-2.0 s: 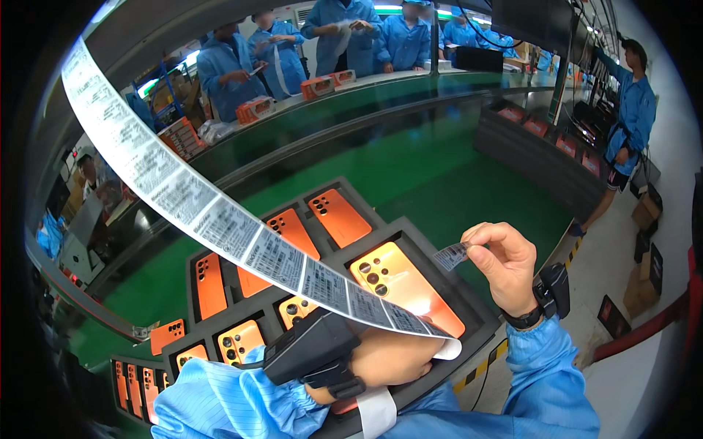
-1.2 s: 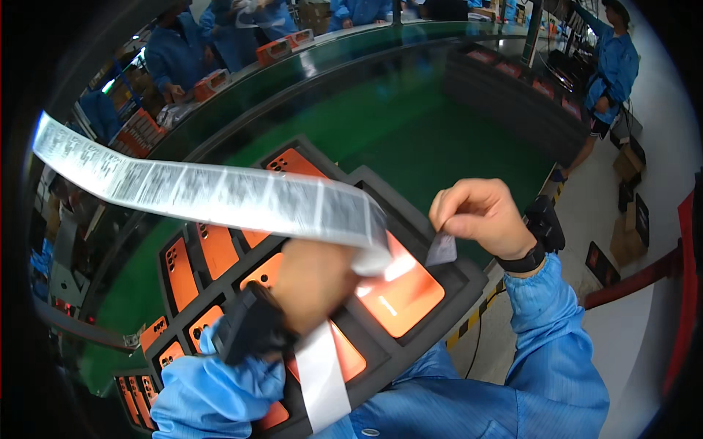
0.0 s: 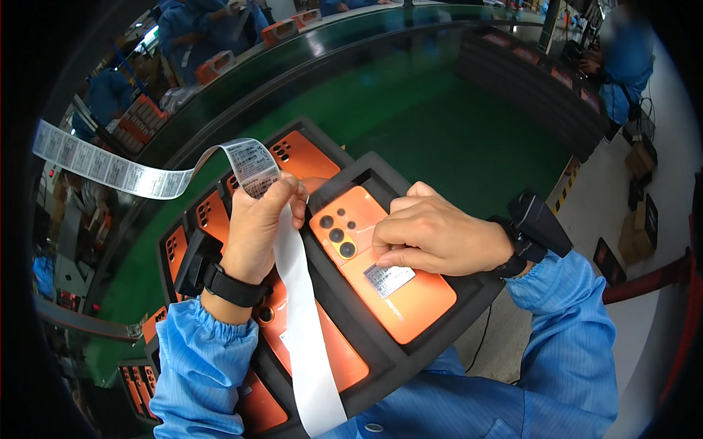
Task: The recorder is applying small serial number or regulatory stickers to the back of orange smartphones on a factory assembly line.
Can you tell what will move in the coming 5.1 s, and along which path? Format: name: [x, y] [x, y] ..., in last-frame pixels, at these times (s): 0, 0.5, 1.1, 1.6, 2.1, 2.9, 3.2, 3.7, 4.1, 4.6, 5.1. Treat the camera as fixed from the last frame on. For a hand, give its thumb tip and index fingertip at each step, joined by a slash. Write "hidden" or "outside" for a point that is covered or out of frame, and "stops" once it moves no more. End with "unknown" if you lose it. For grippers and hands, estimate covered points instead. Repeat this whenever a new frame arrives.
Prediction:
long white label strip: [211, 151] [212, 151] [211, 153] [208, 151] [168, 192] [56, 284] [55, 270] [106, 262] [157, 176] [183, 179] [235, 119]
black foam tray of orange phones: [326, 307] [326, 307] [326, 307] [326, 307] [326, 307] [275, 332] [290, 322] [444, 279] hidden hidden hidden
small printed sticker: [389, 278] [388, 278] [387, 279] [386, 274] [390, 271] [401, 256] [406, 244] [549, 228] hidden hidden hidden
left hand: [292, 173]/[298, 189] [292, 175]/[299, 189] [292, 177]/[299, 189] [292, 179]/[301, 189] [304, 191]/[324, 216] [199, 426]/[202, 422] [238, 414]/[241, 407] [297, 379]/[301, 369] [392, 260]/[399, 260] [384, 221]/[393, 218] [421, 179]/[431, 175]
right hand: [381, 265]/[394, 255] [380, 266]/[395, 255] [380, 268]/[393, 257] [372, 260]/[388, 228] [422, 204]/[399, 162] [412, 170]/[389, 180] unknown

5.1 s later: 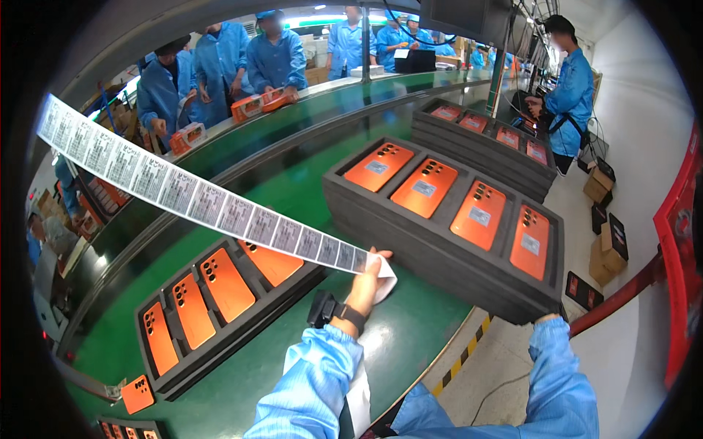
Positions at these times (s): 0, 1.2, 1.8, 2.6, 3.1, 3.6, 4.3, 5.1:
long white label strip: [209, 205] [162, 297] [170, 281] hidden hidden [147, 420] [176, 417] [166, 428]
black foam tray of orange phones: hidden [456, 175] [466, 168] [318, 274] stops
black foam tray of orange phones: [214, 294] [214, 294] [214, 294] [212, 296] [221, 325] [297, 402] [273, 406] [273, 406]
left hand: [379, 261]/[389, 256] [328, 378]/[341, 380] [349, 378]/[355, 371] unknown

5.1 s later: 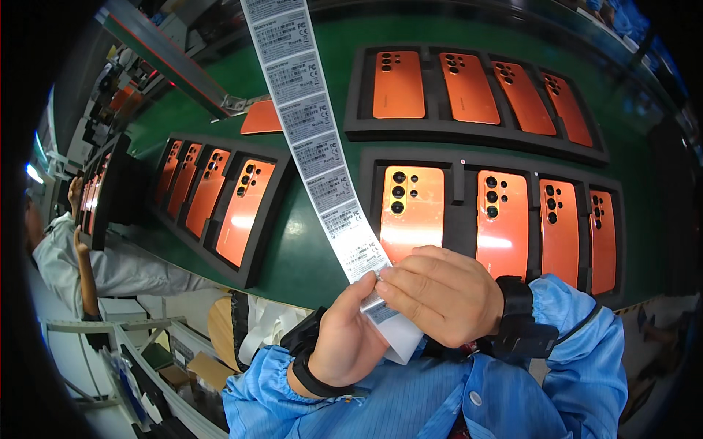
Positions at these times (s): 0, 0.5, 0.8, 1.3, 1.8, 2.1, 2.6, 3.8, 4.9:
long white label strip: [324, 170] [335, 174] [331, 175] [261, 146] [341, 130] [295, 153] [245, 191] [442, 13] [374, 97]
small printed sticker: [379, 307] [376, 306] [376, 306] [451, 238] [481, 167] [469, 167] [467, 162] [486, 156] [411, 249]
left hand: [364, 277]/[395, 263] [365, 273]/[394, 258] [359, 270]/[405, 256] [324, 281]/[340, 262] [368, 295]/[375, 285] [380, 306]/[386, 297] [362, 283]/[367, 282] [399, 177]/[408, 169] [402, 140]/[399, 145]
right hand: [406, 304]/[390, 284] [404, 303]/[389, 291] [405, 302]/[390, 293] [468, 248]/[469, 225] [495, 169]/[492, 162] [487, 165]/[482, 163] [480, 164]/[475, 164] [497, 162]/[491, 160] [415, 239]/[423, 233]

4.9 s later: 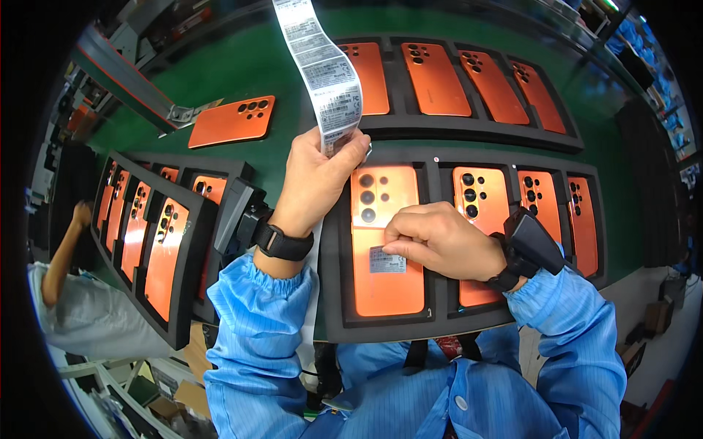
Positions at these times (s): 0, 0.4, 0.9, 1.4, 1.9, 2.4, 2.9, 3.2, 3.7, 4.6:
long white label strip: [333, 93] [331, 97] [328, 91] [318, 84] [350, 135] [344, 125] [355, 140] [347, 135] [351, 123] [468, 58]
small printed sticker: hidden hidden hidden hidden hidden [386, 297] [399, 315] [500, 302] [547, 209] [532, 186]
left hand: [367, 140]/[363, 146] [367, 139]/[363, 145] [366, 141]/[362, 146] [359, 139]/[358, 138] [341, 353]/[345, 327] [399, 319]/[419, 274] [388, 271]/[418, 254] [434, 247]/[441, 228] [447, 300]/[448, 294] [465, 194]/[463, 190]
right hand: [390, 249]/[398, 242] [390, 250]/[398, 242] [391, 251]/[397, 244] [369, 237]/[359, 183] [453, 246]/[451, 219] [411, 326]/[405, 307] [428, 324]/[430, 312] [516, 298]/[526, 281] [562, 212]/[560, 200] [544, 190]/[537, 191]

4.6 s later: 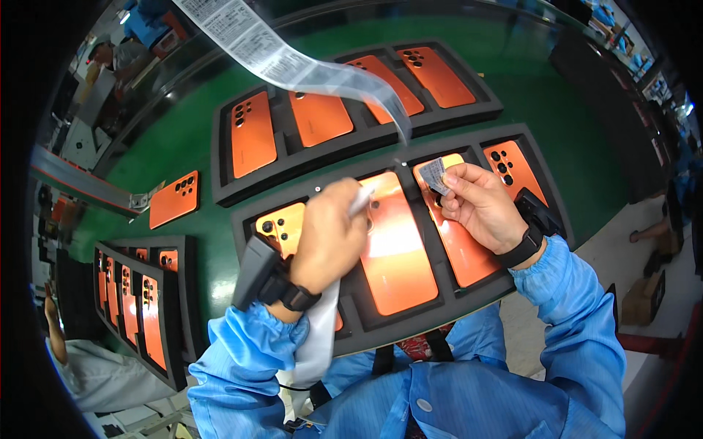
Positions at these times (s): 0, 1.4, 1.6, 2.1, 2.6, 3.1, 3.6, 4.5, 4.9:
long white label strip: [324, 79] [289, 137] [288, 137] [285, 136] [272, 126] [272, 124] [277, 125] [304, 103] [304, 137]
small printed sticker: [435, 176] [393, 260] [393, 260] [393, 261] [390, 259] [397, 269] hidden hidden hidden
small printed sticker: hidden hidden hidden hidden hidden hidden [366, 318] [537, 168] [511, 160]
left hand: [364, 208]/[362, 205] [337, 174]/[336, 176] [336, 173]/[336, 177] [337, 174]/[335, 180] [321, 172]/[327, 180] [348, 300]/[372, 258] [340, 268]/[369, 244] [445, 263]/[447, 245] [462, 282]/[460, 275]
right hand: [451, 174]/[444, 178] [395, 247]/[399, 242] [395, 247]/[400, 241] [396, 257]/[401, 247] [371, 241]/[348, 164] [391, 292]/[374, 244] [383, 302]/[368, 289] [536, 175]/[538, 153] [511, 158]/[505, 150]

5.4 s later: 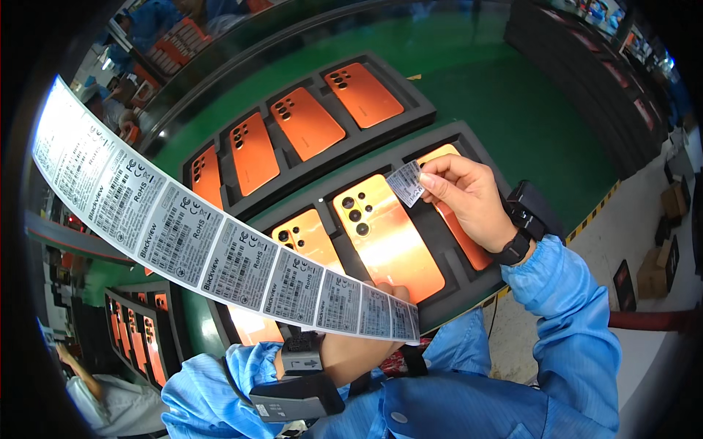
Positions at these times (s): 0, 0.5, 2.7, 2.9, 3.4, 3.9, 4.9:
long white label strip: [214, 252] [283, 93] [258, 148] [246, 147] [239, 93] [188, 151] [282, 139]
small printed sticker: [406, 183] [411, 181] [387, 256] [383, 256] [380, 263] hidden hidden
small printed sticker: hidden hidden hidden hidden hidden [355, 258] [502, 168]
left hand: [397, 319]/[389, 301] [338, 191]/[341, 193] [319, 177]/[323, 183] [315, 175]/[319, 184] [335, 227]/[365, 207] [351, 236]/[380, 214] [438, 246]/[431, 224]
right hand: [424, 179]/[416, 174] [429, 173]/[422, 176] [396, 265]/[378, 230] [365, 243]/[327, 179] [389, 231]/[374, 186] [381, 254]/[363, 242] [516, 180]/[519, 157]

